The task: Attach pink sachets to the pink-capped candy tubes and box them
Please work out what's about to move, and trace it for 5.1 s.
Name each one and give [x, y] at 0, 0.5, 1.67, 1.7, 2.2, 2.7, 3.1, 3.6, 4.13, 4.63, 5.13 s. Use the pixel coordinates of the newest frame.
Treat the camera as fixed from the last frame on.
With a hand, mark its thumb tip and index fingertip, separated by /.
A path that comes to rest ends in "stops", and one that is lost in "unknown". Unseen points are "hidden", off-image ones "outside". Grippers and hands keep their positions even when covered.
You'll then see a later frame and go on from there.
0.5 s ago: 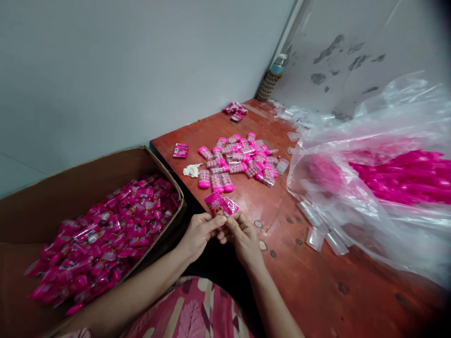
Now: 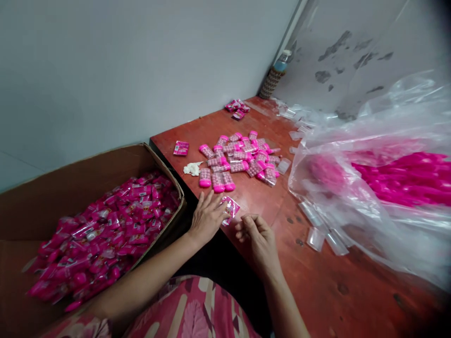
pink-capped candy tube: [228, 181] [228, 181] [228, 181] [228, 181] [237, 186] [231, 209] [233, 212] [234, 212] [248, 219] hidden hidden
pink printed sachet: [230, 208] [237, 209] [206, 203] [206, 203] [209, 194] [223, 193] [226, 193] [231, 192] [241, 200] hidden hidden
left hand: [229, 214]/[232, 202] [235, 214]/[236, 200] [205, 199]/[207, 200] [205, 200]/[206, 201] [207, 189]/[208, 191] [219, 190]/[220, 194] [227, 194]/[227, 199] [237, 202]/[235, 210] [248, 213]/[246, 220] [223, 211]/[220, 196] [231, 211]/[236, 207]
right hand: [247, 218]/[243, 223] [245, 209]/[249, 201] [235, 181]/[227, 177] [234, 181]/[224, 177] [240, 188]/[244, 189] [229, 219]/[229, 220] [231, 220]/[230, 221] [232, 222]/[231, 225] [250, 228]/[249, 219] [254, 219]/[249, 222] [242, 220]/[240, 222]

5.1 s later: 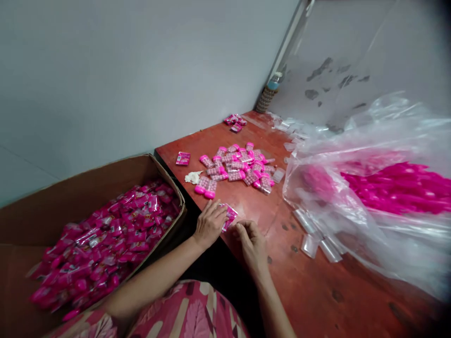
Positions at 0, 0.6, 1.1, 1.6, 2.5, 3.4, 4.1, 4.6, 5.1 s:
pink-capped candy tube: hidden hidden [259, 179] [271, 207] [249, 236] [245, 231] [243, 229] [243, 231] [179, 195]
pink printed sachet: [228, 216] [236, 217] [223, 213] [232, 209] [229, 212] [242, 210] [241, 212] [240, 211] [176, 194]
left hand: [228, 218]/[233, 214] [234, 219]/[237, 215] [225, 211]/[223, 218] [231, 209]/[232, 212] [230, 208]/[231, 209] [247, 221]/[243, 227] [245, 224]/[244, 229] [245, 225]/[245, 230] [200, 208]/[204, 203]
right hand: [238, 226]/[237, 228] [242, 216]/[245, 210] [259, 179]/[265, 176] [275, 204]/[266, 209] [249, 239]/[247, 237] [244, 237]/[241, 234] [245, 238]/[240, 238] [250, 241]/[246, 233] [249, 233]/[246, 232]

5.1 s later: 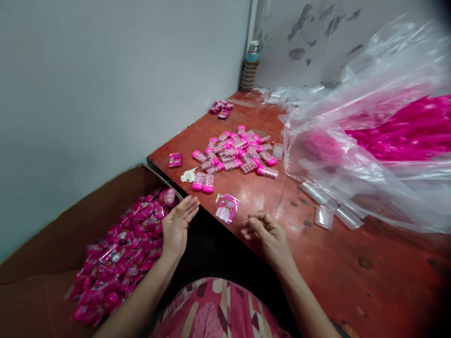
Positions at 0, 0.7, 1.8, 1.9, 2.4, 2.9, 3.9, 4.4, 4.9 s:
pink-capped candy tube: [267, 172] [267, 172] [258, 206] [247, 216] [241, 217] [244, 213] [234, 224] hidden hidden
pink printed sachet: [227, 208] [235, 205] [224, 201] [226, 199] [233, 197] [236, 196] [225, 211] hidden hidden
left hand: [192, 206]/[197, 200] [230, 212]/[232, 201] [219, 196]/[220, 197] [222, 194]/[223, 195] [234, 198]/[234, 200] [242, 205]/[240, 213] [227, 221]/[231, 225] [229, 212]/[232, 201] [229, 208]/[230, 200]
right hand: [250, 219]/[249, 219] [240, 205]/[243, 196] [256, 207]/[256, 213] [247, 219]/[246, 222] [240, 221]/[240, 224] [242, 221]/[241, 224] [237, 225]/[240, 219] [248, 221]/[244, 225] [246, 215]/[242, 216]

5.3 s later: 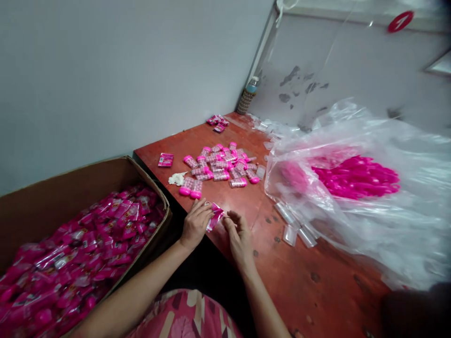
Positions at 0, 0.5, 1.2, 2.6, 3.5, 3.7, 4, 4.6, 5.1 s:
pink-capped candy tube: [238, 182] [238, 182] [241, 192] [235, 230] hidden hidden hidden hidden hidden
pink printed sachet: [215, 216] [218, 213] [207, 204] [232, 212] hidden hidden hidden hidden hidden
pink-capped candy tube: [197, 190] [197, 190] [197, 190] [197, 190] [197, 190] [197, 190] [197, 190] [197, 189] [212, 192]
pink printed sachet: hidden hidden hidden hidden [215, 215] [215, 214] [225, 215] [196, 217] [190, 208]
left hand: [213, 215]/[218, 210] [220, 213]/[221, 221] [204, 199]/[204, 201] [238, 221]/[237, 228] [214, 217]/[216, 208] [213, 216]/[216, 211] [221, 221]/[223, 205] [196, 218]/[197, 224] [187, 202]/[187, 204]
right hand: [228, 219]/[228, 213] [225, 207]/[226, 200] [236, 196]/[237, 198] [231, 232]/[229, 235] [227, 227]/[227, 231] [228, 225]/[228, 227] [229, 214]/[233, 205] [203, 193]/[191, 185] [215, 196]/[216, 191]

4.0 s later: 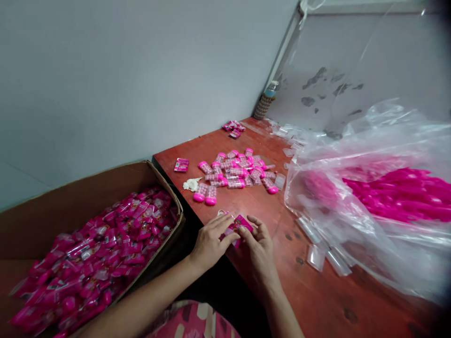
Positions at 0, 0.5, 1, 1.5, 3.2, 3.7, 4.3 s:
pink-capped candy tube: [211, 195] [210, 196] [226, 200] hidden [240, 242] stops
pink printed sachet: [240, 226] [209, 226] [203, 215] [220, 213] [238, 219] [241, 224] [239, 226]
left hand: [235, 233]/[237, 216] [209, 227]/[209, 233] [200, 209]/[200, 211] [219, 209]/[218, 211] [242, 235]/[240, 239] [244, 237]/[245, 248] [242, 233]/[241, 239]
right hand: [243, 226]/[248, 216] [216, 200]/[205, 191] [229, 204]/[231, 199] unknown

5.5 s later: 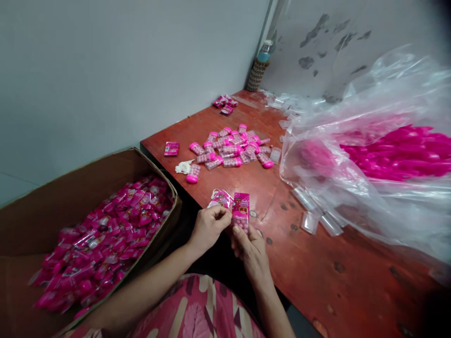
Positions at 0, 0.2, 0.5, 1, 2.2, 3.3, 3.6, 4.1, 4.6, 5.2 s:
pink-capped candy tube: [240, 222] [241, 222] [239, 220] [231, 221] hidden hidden hidden hidden hidden hidden
pink printed sachet: [241, 206] [240, 207] [239, 205] [228, 203] hidden hidden hidden hidden hidden hidden
pink-capped candy tube: [193, 174] [193, 174] [193, 174] [193, 174] [193, 174] [193, 174] [193, 174] [193, 174] [211, 182] [229, 211]
pink printed sachet: [220, 200] [220, 200] [220, 200] [220, 200] [220, 200] [222, 203] [227, 204] [198, 209] [187, 201] [215, 194]
left hand: [230, 213]/[233, 220] [231, 217]/[234, 222] [227, 220]/[228, 223] [230, 209]/[230, 216] [184, 165]/[183, 156] [220, 204]/[224, 198] [227, 210]/[228, 194] [201, 209]/[204, 216] [193, 199]/[194, 203] [217, 192]/[217, 196]
right hand: [236, 226]/[234, 235] [237, 225]/[235, 234] [237, 223]/[234, 231] [235, 228]/[228, 230] [228, 220]/[226, 224] [234, 216]/[233, 218] [235, 202]/[238, 195] [201, 178]/[193, 173] [213, 185]/[215, 181] [224, 217]/[228, 223]

